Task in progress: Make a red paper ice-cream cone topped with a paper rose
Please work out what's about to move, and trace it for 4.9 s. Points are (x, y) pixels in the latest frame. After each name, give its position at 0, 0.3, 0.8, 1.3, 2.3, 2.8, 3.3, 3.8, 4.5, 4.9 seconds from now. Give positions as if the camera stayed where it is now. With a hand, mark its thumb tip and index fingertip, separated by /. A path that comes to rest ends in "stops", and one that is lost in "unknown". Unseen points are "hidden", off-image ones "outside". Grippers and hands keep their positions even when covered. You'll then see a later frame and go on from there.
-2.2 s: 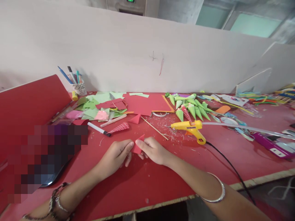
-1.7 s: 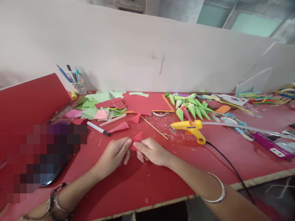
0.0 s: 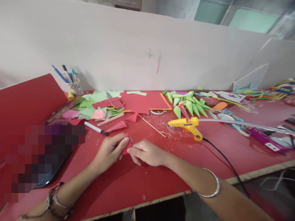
folded red paper piece: (128, 146) (128, 142) (131, 147) (134, 150) (130, 153) (130, 153) (136, 155) stops
yellow hot glue gun: (187, 125) (187, 125) (187, 125) (187, 125) (187, 125) (187, 124) (181, 133) (167, 146) (164, 150) (164, 149)
left hand: (128, 139)/(127, 149) (126, 138)/(124, 149) (131, 142)/(131, 144) (131, 145)/(135, 145) (132, 151)/(128, 149) (134, 154)/(135, 149) (131, 143)/(135, 144) (129, 140)/(128, 148) (131, 143)/(131, 147) (131, 145)/(131, 147)
right hand: (128, 150)/(139, 164) (131, 140)/(135, 153) (134, 139)/(141, 147) (133, 128)/(129, 123) (178, 152)/(174, 154) (188, 130)/(190, 130) (177, 143)/(183, 142) (164, 156)/(174, 154) (163, 157)/(172, 156) (163, 157)/(172, 157)

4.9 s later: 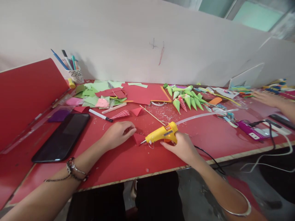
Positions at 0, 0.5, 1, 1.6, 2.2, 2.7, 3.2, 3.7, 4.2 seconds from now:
folded red paper piece: (139, 139) (141, 138) (141, 140) (140, 142) (141, 142) (140, 140) (143, 141) stops
yellow hot glue gun: (164, 134) (183, 118) (187, 115) stops
thin wooden stick: (152, 115) (152, 115) (152, 115) (152, 115) (152, 115) (152, 115) (151, 115) (156, 125) (151, 143)
left hand: (135, 130)/(134, 132) (136, 131)/(134, 132) (137, 136)/(135, 136) (137, 135)/(139, 137) (141, 146)/(140, 144) (139, 145)/(137, 146) (140, 143)/(136, 145) (142, 144)/(136, 147) (140, 143)/(139, 144)
right hand: (162, 141)/(171, 141) (178, 126)/(185, 125) (185, 123)/(188, 120) (150, 150)/(143, 147) (141, 146)/(141, 147) (142, 146)/(143, 147) (153, 117)/(153, 116) (161, 128)/(157, 126) (152, 144)/(148, 143)

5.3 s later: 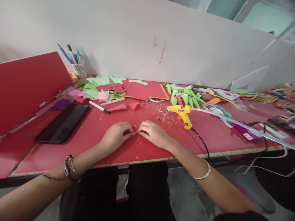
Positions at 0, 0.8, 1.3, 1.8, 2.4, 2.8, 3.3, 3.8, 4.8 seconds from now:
folded red paper piece: (135, 130) (136, 129) (136, 129) (136, 128) (136, 129) (136, 127) (136, 121) (131, 110) (134, 120)
thin wooden stick: (137, 133) (138, 133) (138, 133) hidden hidden hidden hidden (127, 114) hidden
left hand: (135, 133)/(131, 135) (132, 133)/(133, 131) (132, 131)/(132, 132) (133, 131)/(131, 132) (132, 131)/(133, 131) (135, 130)/(134, 130) (134, 125)/(133, 125) (133, 109)/(132, 116) (133, 122)/(134, 122)
right hand: (139, 133)/(138, 134) (138, 130)/(136, 130) (139, 132)/(140, 134) (139, 129)/(140, 132) (138, 131)/(138, 130) (139, 129)/(139, 130) (140, 125)/(140, 127) (137, 111)/(135, 112) (136, 121)/(140, 128)

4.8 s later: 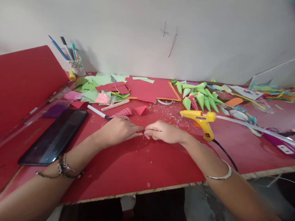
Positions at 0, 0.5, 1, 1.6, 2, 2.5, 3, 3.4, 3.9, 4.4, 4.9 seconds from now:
folded red paper piece: (142, 131) (137, 125) (143, 130) (140, 125) (144, 131) (143, 132) (140, 123) (134, 118) (129, 111) (146, 131) (141, 138)
thin wooden stick: hidden hidden hidden hidden hidden (143, 134) (149, 126) (146, 121) (146, 120) (153, 108) (155, 104)
left hand: (141, 134)/(142, 132) (138, 124)/(132, 136) (142, 133)/(140, 131) (141, 128)/(130, 131) (144, 135)/(134, 134) (141, 131)/(132, 131) (139, 130)/(130, 126) (128, 121)/(124, 121) (133, 125)/(135, 106) (138, 129)/(141, 118) (141, 132)/(146, 128)
right hand: (144, 133)/(149, 141) (141, 127)/(144, 129) (145, 131)/(149, 140) (142, 129)/(148, 131) (146, 132)/(154, 140) (146, 131)/(153, 139) (144, 128)/(146, 130) (150, 125)/(154, 126) (150, 123)/(158, 131) (154, 114)/(155, 123) (156, 111)/(155, 118)

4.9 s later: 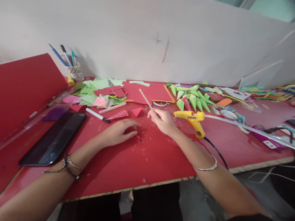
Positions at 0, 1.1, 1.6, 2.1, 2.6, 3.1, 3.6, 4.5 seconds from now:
folded red paper piece: (136, 112) (134, 116) (132, 119) (125, 113) (124, 113) (129, 117) (128, 118) (130, 122)
thin wooden stick: (150, 106) (140, 111) (138, 109) (150, 106) (137, 115) (135, 120) (136, 121) (135, 125)
left hand: (137, 132)/(142, 128) (127, 112)/(129, 119) (134, 127)/(133, 117) (126, 118)/(125, 120) (123, 113)/(124, 121) (126, 117)/(130, 124) (130, 122)/(132, 125) (133, 127)/(132, 138)
right hand: (151, 112)/(150, 119) (141, 114)/(136, 119) (140, 116)/(133, 122) (148, 107)/(140, 111) (140, 121)/(136, 116) (139, 120)/(136, 117) (141, 121)/(136, 116) (137, 125)/(137, 124)

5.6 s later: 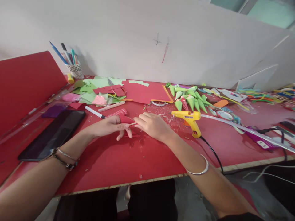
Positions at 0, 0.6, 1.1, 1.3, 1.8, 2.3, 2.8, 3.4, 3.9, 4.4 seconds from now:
thin wooden stick: (134, 123) (135, 125) (135, 122) (136, 122) (136, 123) (135, 120) (134, 121) (141, 128) (148, 135) hidden
left hand: (131, 126)/(133, 137) (134, 127)/(128, 137) (132, 122)/(126, 135) (132, 118)/(124, 135) (131, 122)/(132, 128) (132, 119)/(131, 126) (132, 121)/(131, 128) (132, 113)/(131, 124) (132, 116)/(130, 128) (130, 112)/(129, 120)
right hand: (134, 126)/(137, 123) (138, 122)/(146, 129) (137, 121)/(139, 124) (136, 122)/(138, 121) (138, 124)/(143, 131) (137, 122)/(136, 124) (135, 124)/(138, 130) (134, 122)/(133, 120) (135, 122)/(138, 133) (135, 121)/(134, 121)

